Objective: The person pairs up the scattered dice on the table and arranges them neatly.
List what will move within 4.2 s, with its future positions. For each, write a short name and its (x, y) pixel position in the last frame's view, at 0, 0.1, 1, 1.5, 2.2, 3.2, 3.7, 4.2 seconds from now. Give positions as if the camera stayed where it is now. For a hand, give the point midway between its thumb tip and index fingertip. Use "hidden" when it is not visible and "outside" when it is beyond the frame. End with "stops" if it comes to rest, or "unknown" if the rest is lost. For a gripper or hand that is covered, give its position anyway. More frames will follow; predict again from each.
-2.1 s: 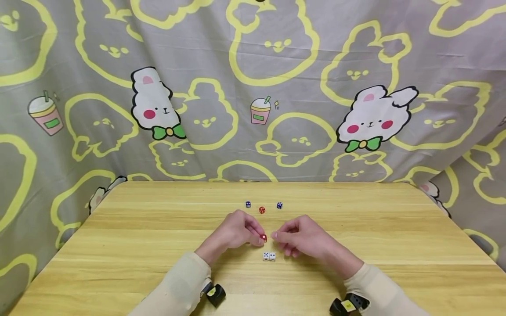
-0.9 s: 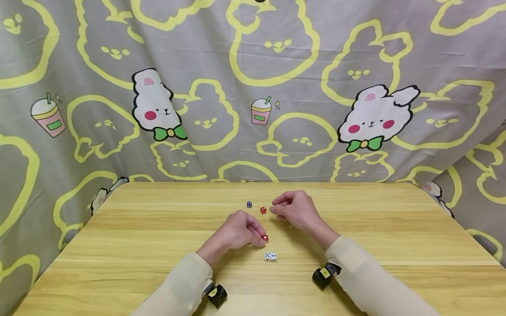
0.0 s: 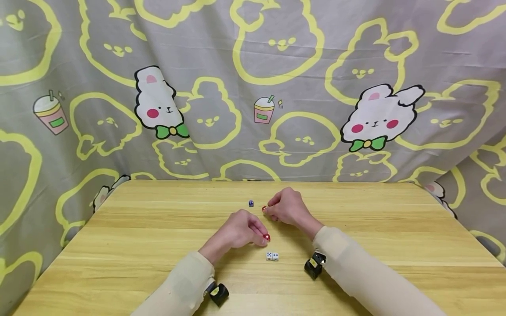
red die: (265, 209) (264, 209) (266, 210) (267, 212) (273, 218) (274, 237) stops
right hand: (266, 212) (266, 213) (266, 215) (269, 216) (274, 223) (274, 242) stops

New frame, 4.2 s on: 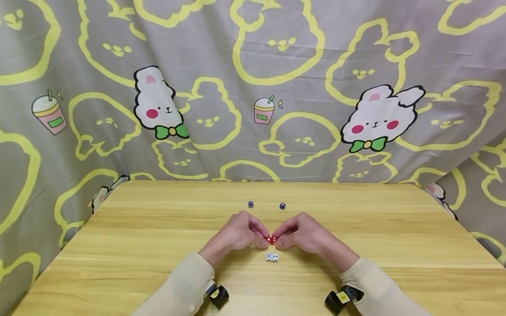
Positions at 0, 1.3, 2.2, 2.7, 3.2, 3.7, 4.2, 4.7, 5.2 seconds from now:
left hand: (268, 246) (268, 246) (267, 241) (259, 224) (249, 206) (249, 203) (251, 207) stops

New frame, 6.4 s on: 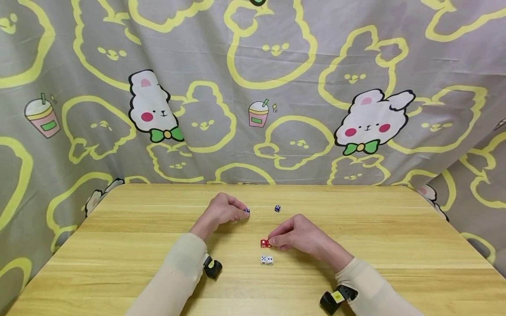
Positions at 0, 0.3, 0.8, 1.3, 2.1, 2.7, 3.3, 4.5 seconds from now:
blue die: (247, 211) (250, 213) (259, 221) (263, 225) stops
left hand: (247, 215) (250, 218) (258, 225) (264, 229) stops

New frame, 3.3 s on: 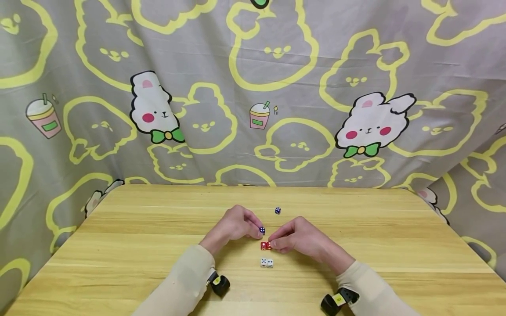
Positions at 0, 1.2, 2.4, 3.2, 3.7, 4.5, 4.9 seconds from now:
blue die: (277, 211) (277, 211) (278, 211) (278, 210) (279, 210) (273, 220) (273, 225)
right hand: (269, 246) (269, 241) (280, 213) (278, 214) (279, 213) (274, 223) (272, 228)

